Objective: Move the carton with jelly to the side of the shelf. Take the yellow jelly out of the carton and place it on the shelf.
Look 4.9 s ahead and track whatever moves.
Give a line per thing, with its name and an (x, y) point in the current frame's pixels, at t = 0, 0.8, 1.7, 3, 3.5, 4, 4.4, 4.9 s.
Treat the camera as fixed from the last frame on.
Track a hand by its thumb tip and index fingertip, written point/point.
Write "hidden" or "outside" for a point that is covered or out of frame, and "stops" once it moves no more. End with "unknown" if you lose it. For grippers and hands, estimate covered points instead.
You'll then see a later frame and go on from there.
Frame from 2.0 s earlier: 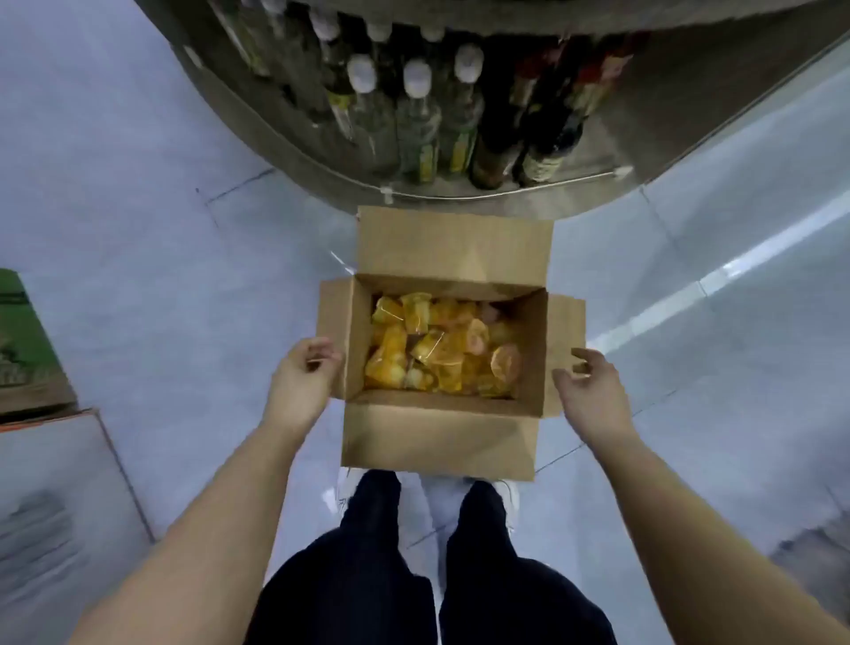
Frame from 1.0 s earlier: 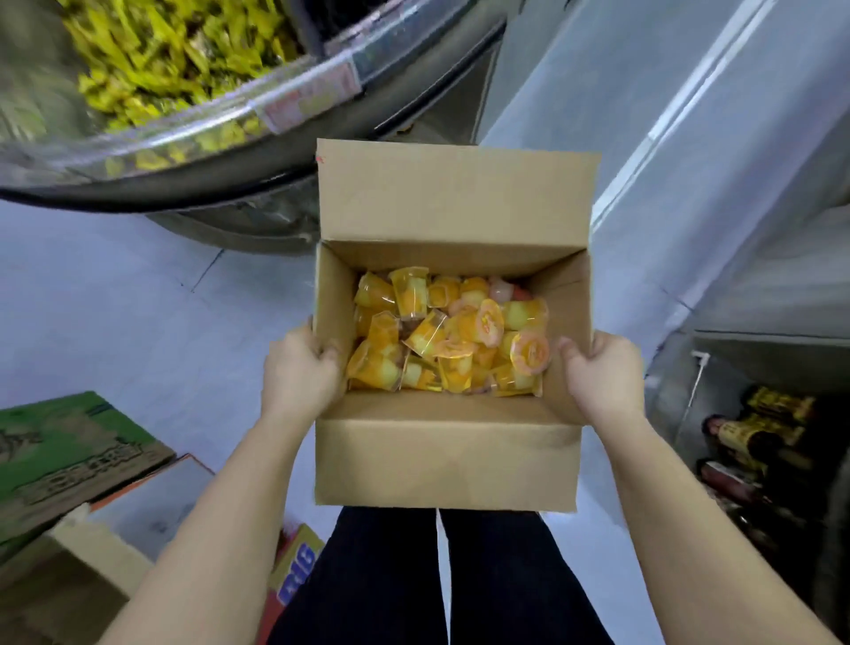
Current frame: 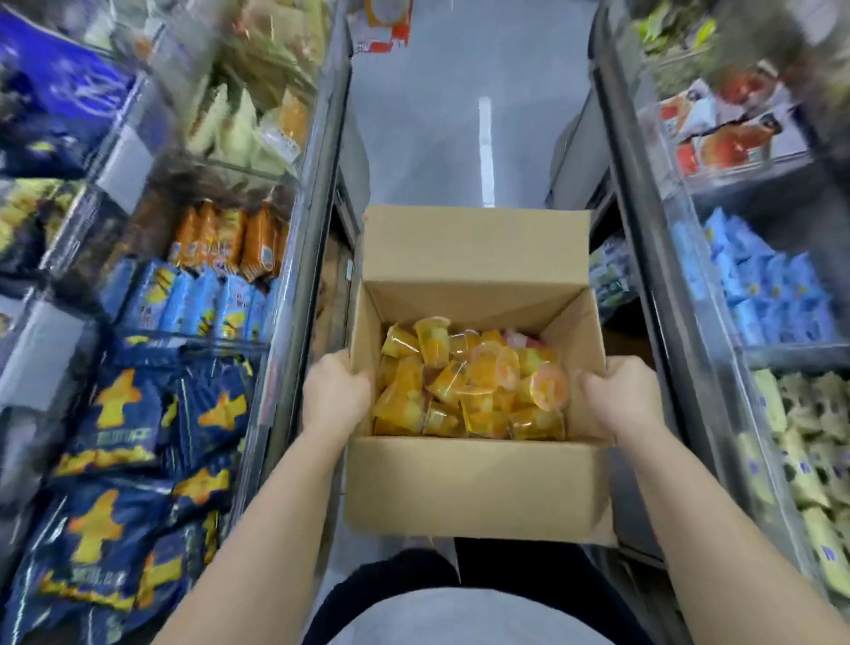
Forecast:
open cardboard carton of jelly: (478, 370) outside outside outside outside outside outside outside
left hand: (358, 370)/(369, 375) (410, 18)/(413, 26) outside outside outside (331, 8)/(335, 21) (340, 29)/(345, 34) (313, 65)/(316, 74)
right hand: (582, 372)/(588, 390) (548, 15)/(552, 11) outside outside outside (285, 42)/(284, 37) (290, 50)/(287, 57) (302, 61)/(306, 67)

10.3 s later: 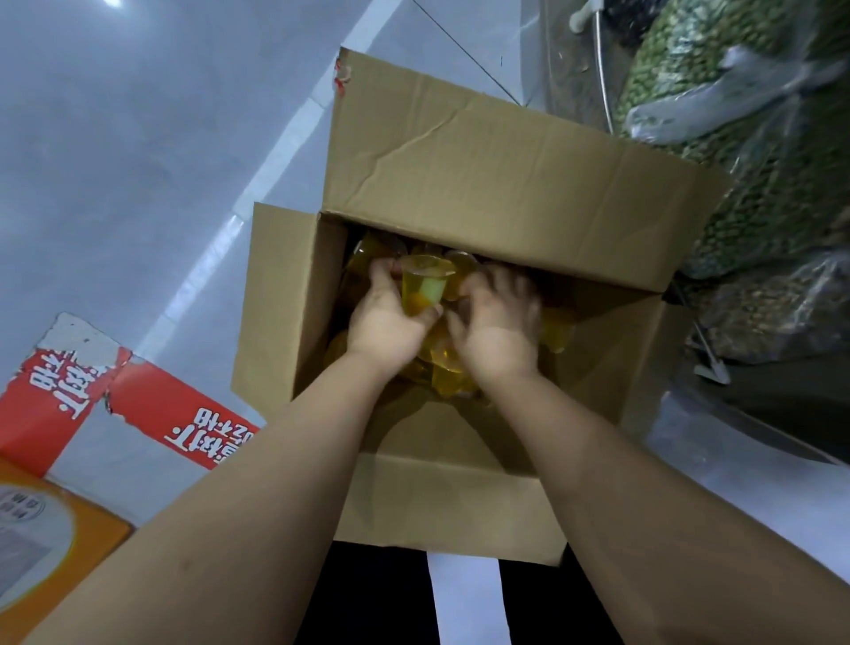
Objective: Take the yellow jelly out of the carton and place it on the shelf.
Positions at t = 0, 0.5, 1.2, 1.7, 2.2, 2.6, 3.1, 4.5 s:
right hand: (458, 303)/(474, 274) (472, 336)/(450, 278) unknown

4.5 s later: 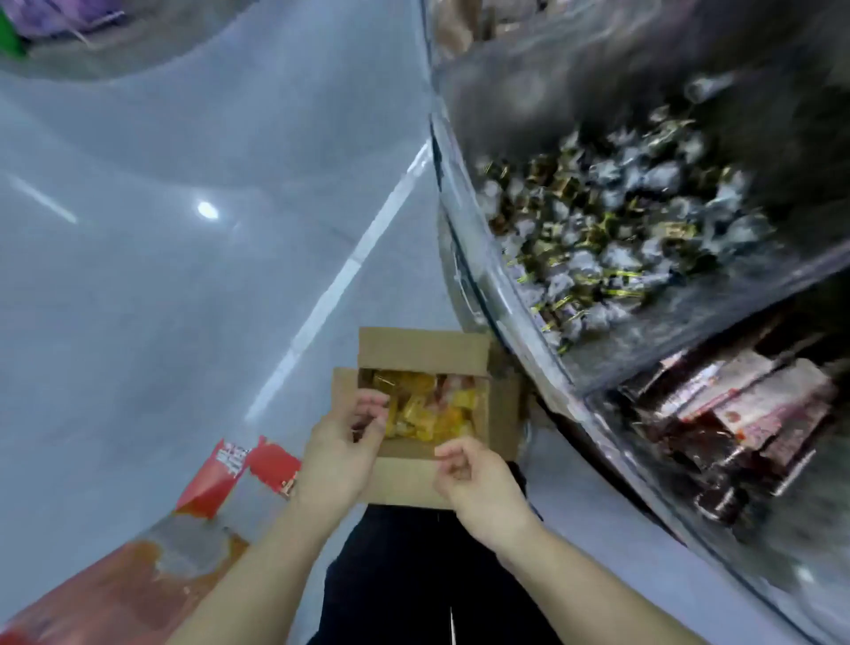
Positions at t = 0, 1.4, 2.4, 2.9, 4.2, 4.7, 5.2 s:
yellow jelly cup: hidden (383, 391) hidden outside hidden hidden outside
yellow jelly cup: hidden (438, 409) hidden outside outside outside outside
left hand: (383, 421)/(395, 407) (396, 396)/(387, 386) unknown
right hand: (436, 475)/(429, 459) (414, 418)/(427, 386) unknown

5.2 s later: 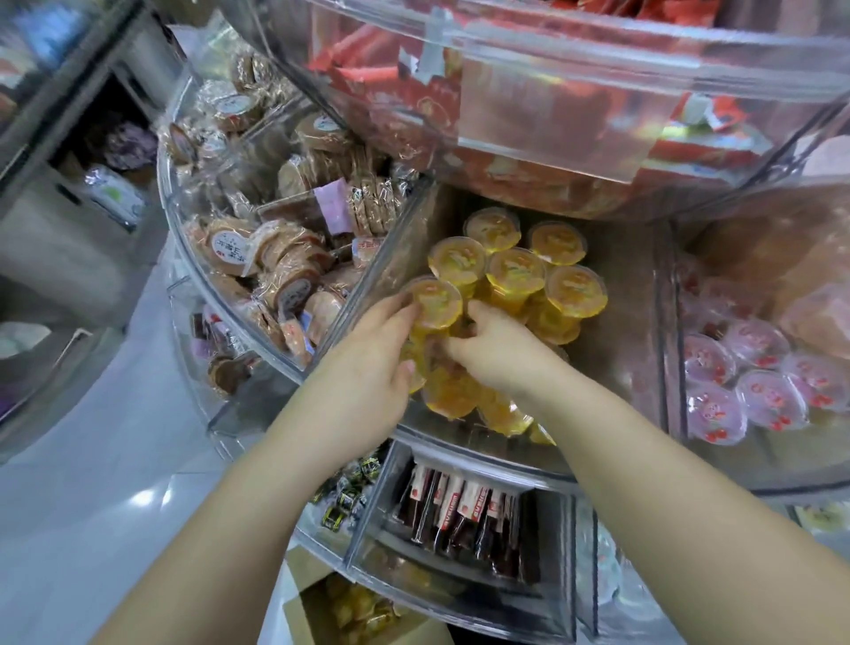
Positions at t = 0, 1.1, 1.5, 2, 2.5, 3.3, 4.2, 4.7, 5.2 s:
yellow jelly cup: (433, 306) (445, 275) stops
yellow jelly cup: hidden hidden hidden hidden (320, 605) (338, 468) (488, 321) stops
yellow jelly cup: hidden hidden hidden hidden (374, 598) (491, 465) (552, 340) stops
left hand: (410, 353)/(421, 288) (215, 552)/(218, 540) outside/(329, 641) (363, 593)/(352, 574) (311, 606)/(321, 598) (378, 519)/(335, 435) (472, 350)/(504, 288) (463, 350)/(505, 307) (484, 365)/(493, 308)
right hand: (419, 336)/(426, 319) (207, 632)/(202, 617) (386, 639)/(389, 630) (395, 548)/(398, 543) (355, 587)/(363, 589) (438, 501)/(449, 396) (542, 365)/(570, 316) (547, 370)/(567, 306) (538, 374)/(573, 297)

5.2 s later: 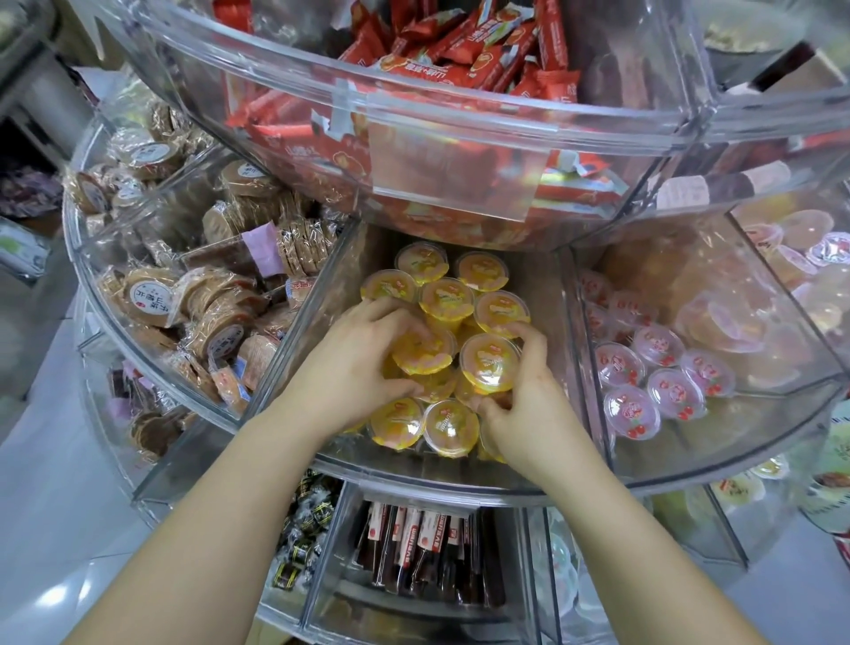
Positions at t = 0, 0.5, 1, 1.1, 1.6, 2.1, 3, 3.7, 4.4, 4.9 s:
yellow jelly cup: hidden hidden hidden hidden hidden outside (265, 634) (328, 393) (342, 403) (347, 390)
yellow jelly cup: hidden hidden hidden hidden hidden outside outside (428, 408) (403, 402) (405, 401)
left hand: (425, 392)/(428, 336) (222, 505)/(225, 481) outside outside outside outside outside/(284, 598) (393, 424)/(336, 328) (364, 430)/(356, 354) (352, 421)/(343, 340)
right hand: (476, 395)/(499, 319) (246, 538)/(236, 502) outside outside (338, 643)/(319, 621) (325, 638)/(323, 636) outside/(338, 605) (405, 444)/(410, 372) (393, 434)/(401, 370) (409, 433)/(413, 394)

